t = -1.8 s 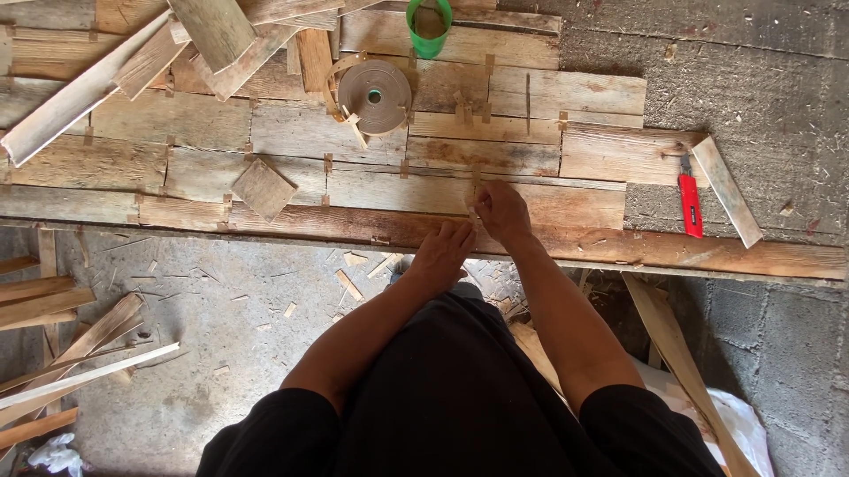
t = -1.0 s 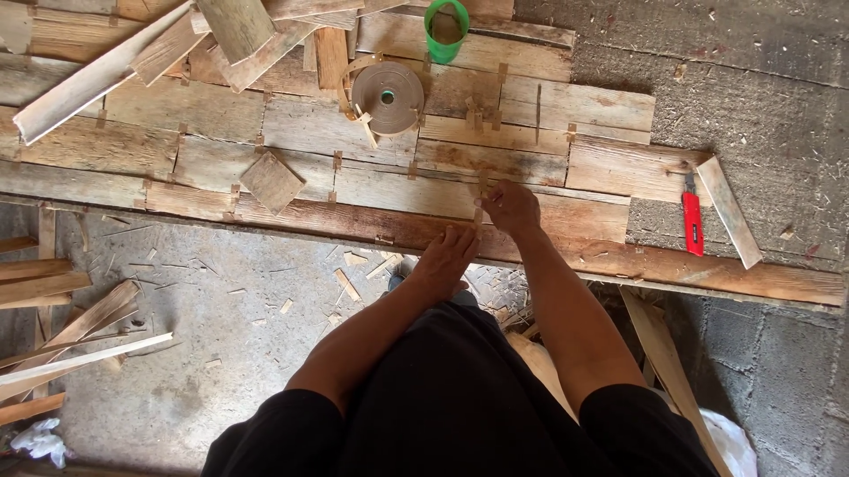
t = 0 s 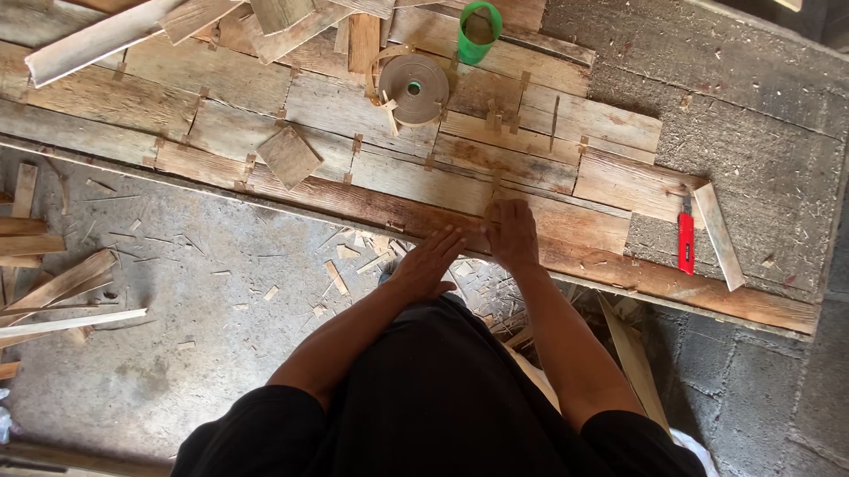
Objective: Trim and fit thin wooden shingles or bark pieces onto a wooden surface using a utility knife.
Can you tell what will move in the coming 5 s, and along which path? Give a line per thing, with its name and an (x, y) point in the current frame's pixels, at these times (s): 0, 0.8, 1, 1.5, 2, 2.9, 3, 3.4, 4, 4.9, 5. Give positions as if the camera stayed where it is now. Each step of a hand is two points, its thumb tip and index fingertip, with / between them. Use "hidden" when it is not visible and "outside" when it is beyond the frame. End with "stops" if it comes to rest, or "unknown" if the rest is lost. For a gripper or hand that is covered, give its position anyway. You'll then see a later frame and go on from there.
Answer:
green plastic cup: (478, 32) (478, 32) (478, 32) (478, 32) (478, 32) (478, 32) (478, 32) (478, 32) (496, 42) (470, 71) (460, 88)
small piece of brown paper tape: hidden hidden hidden hidden hidden hidden hidden (515, 135) (534, 149) (536, 172) (537, 173)
left hand: (454, 290)/(462, 239) (418, 301)/(418, 251) (413, 309)/(415, 259) (419, 308)/(416, 262) (423, 302)/(413, 261) (427, 253)/(414, 240) (427, 253)/(411, 239) (419, 218)/(409, 204) (499, 76)/(486, 3) (478, 103)/(455, 12) (466, 118)/(441, 30)
right hand: (483, 229)/(495, 202) (509, 291)/(548, 270) (505, 309)/(543, 277) (517, 325)/(540, 291) (560, 325)/(570, 297) (508, 191)/(510, 154) (506, 176)/(507, 140) (511, 160)/(512, 144) (540, 146)/(543, 140) (547, 172)/(548, 166) (546, 174)/(548, 166)

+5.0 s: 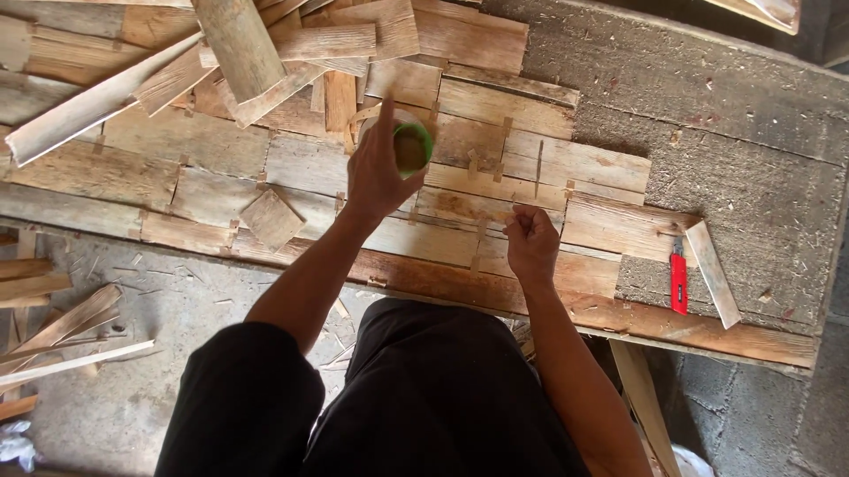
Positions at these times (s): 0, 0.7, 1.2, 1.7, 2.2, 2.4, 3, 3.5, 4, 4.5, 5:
green plastic cup: (411, 148) (380, 208) stops
small piece of brown paper tape: (501, 217) (448, 215) (393, 207) (384, 215) (390, 212) (395, 208) (390, 212) (387, 209) (383, 204) stops
left hand: (423, 171)/(386, 96) (390, 227)/(356, 171) (378, 231)/(342, 199) (385, 216)/(361, 214) (384, 207)/(361, 212) (384, 207)/(365, 211) (380, 212)/(366, 199) (384, 210)/(364, 192) (374, 205)/(357, 186) (376, 202)/(365, 189) (371, 206)/(348, 193)
right hand: (510, 219)/(513, 210) (459, 220)/(460, 217) (407, 205)/(407, 201) (391, 212)/(403, 192) (397, 213)/(407, 199) (403, 206)/(416, 195) (397, 208)/(406, 192) (412, 209)/(406, 193) (413, 236)/(381, 206) (406, 243)/(396, 198) (413, 219)/(408, 196)

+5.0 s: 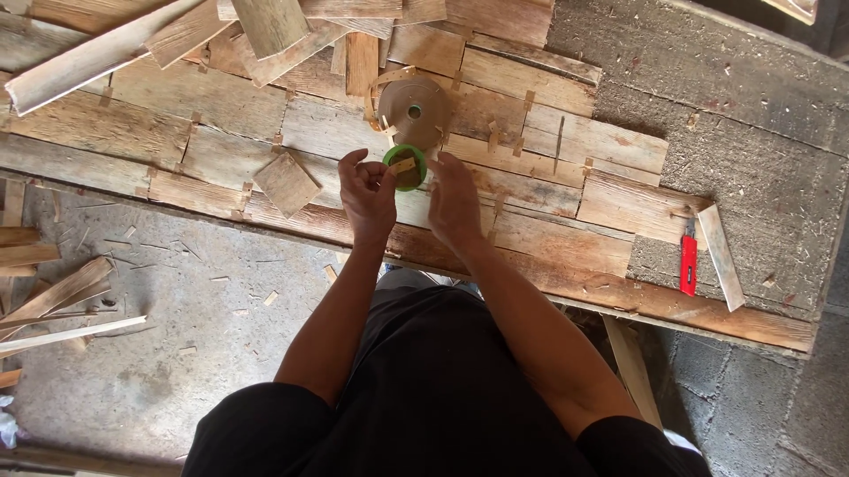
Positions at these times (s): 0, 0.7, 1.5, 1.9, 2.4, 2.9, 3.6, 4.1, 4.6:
small piece of brown paper tape: (402, 166) (485, 212) (600, 217) (610, 203) (607, 205) (608, 206) (617, 207) stops
left hand: (391, 169)/(369, 153) (472, 221)/(453, 199) (538, 253)/(552, 226) (544, 247)/(561, 218) (553, 250)/(572, 217) (562, 249)/(581, 217) (557, 248)/(580, 217) (547, 238)/(576, 219) (547, 238)/(571, 221)
right hand: (433, 184)/(429, 160) (501, 210)/(500, 209) (597, 226)/(597, 227) (614, 210)/(619, 196) (613, 209)/(613, 207) (607, 214)/(607, 214) (624, 219)/(622, 211) (625, 211)/(620, 206) (620, 209)/(619, 205)

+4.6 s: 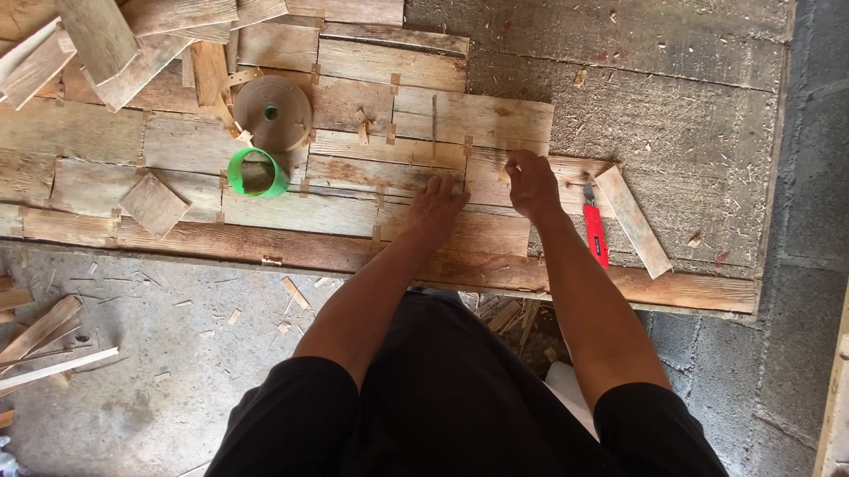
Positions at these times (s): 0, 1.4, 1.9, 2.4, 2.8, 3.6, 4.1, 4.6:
small piece of brown paper tape: (509, 167) (464, 196) (463, 197) (465, 197) (466, 195) (464, 200) hidden hidden
left hand: (443, 213)/(467, 192) (431, 224)/(464, 202) (439, 234)/(464, 206) (435, 227)/(464, 207) (434, 230)/(463, 200) (442, 228)/(468, 193) (436, 227)/(464, 197) (443, 227)/(468, 197)
right hand: (510, 171)/(509, 166) (467, 197)/(469, 194) (466, 202)/(469, 197) (472, 190)/(475, 183) (470, 191)/(480, 184) (476, 214)/(479, 187) (617, 205)/(633, 188) (577, 234)/(599, 223)

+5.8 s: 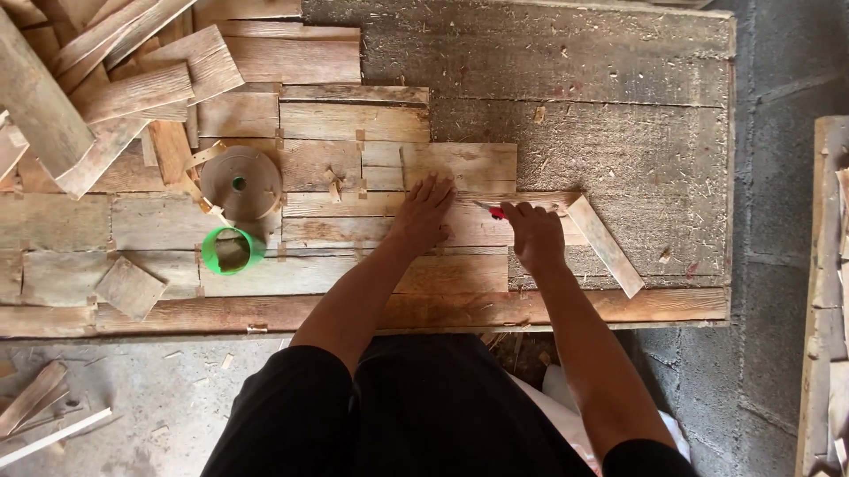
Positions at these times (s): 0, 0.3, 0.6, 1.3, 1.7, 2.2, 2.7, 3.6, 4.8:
red utility knife: (499, 212) (493, 197) (495, 197) (503, 192) (532, 207) (651, 217) (647, 222) (651, 217) (490, 194)
right hand: (518, 226)/(506, 203) (510, 205)/(497, 190) (516, 208)/(499, 192) (521, 195)/(501, 184) (524, 220)/(530, 202) (637, 221)/(633, 218) (647, 219)/(634, 223) (645, 214)/(632, 216) (479, 208)/(488, 178)

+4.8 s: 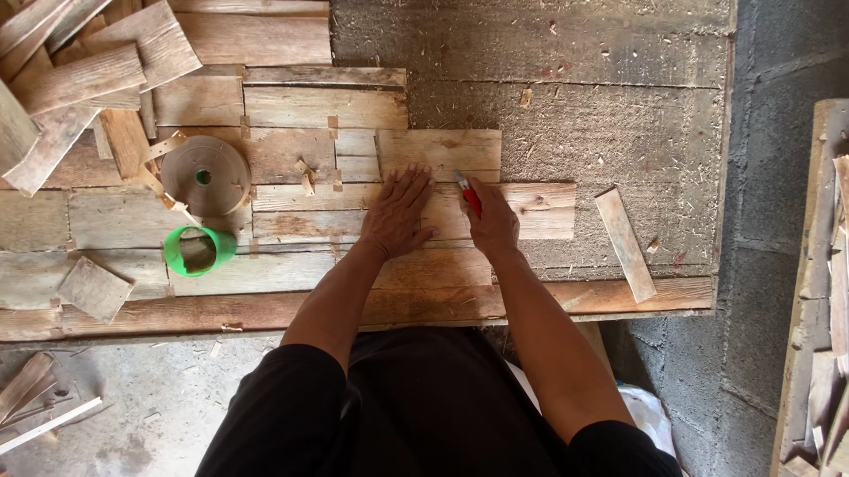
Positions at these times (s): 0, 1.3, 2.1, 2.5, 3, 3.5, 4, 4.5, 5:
red utility knife: (471, 197) (478, 198) (482, 198) (484, 199) (486, 198) (500, 208) (520, 233) (562, 285) (566, 277)
left hand: (439, 230)/(431, 177) (427, 221)/(432, 197) (434, 236)/(434, 195) (446, 253)/(436, 194) (439, 280)/(433, 219) (386, 339)/(382, 294) (322, 344)/(315, 328) (293, 345)/(291, 352) (314, 352)/(312, 352)
right hand: (463, 206)/(472, 174) (471, 207)/(478, 176) (473, 205)/(482, 176) (474, 204)/(484, 175) (476, 206)/(487, 174) (489, 211)/(497, 196) (507, 235)/(516, 225) (566, 271)/(563, 274) (576, 271)/(592, 271)

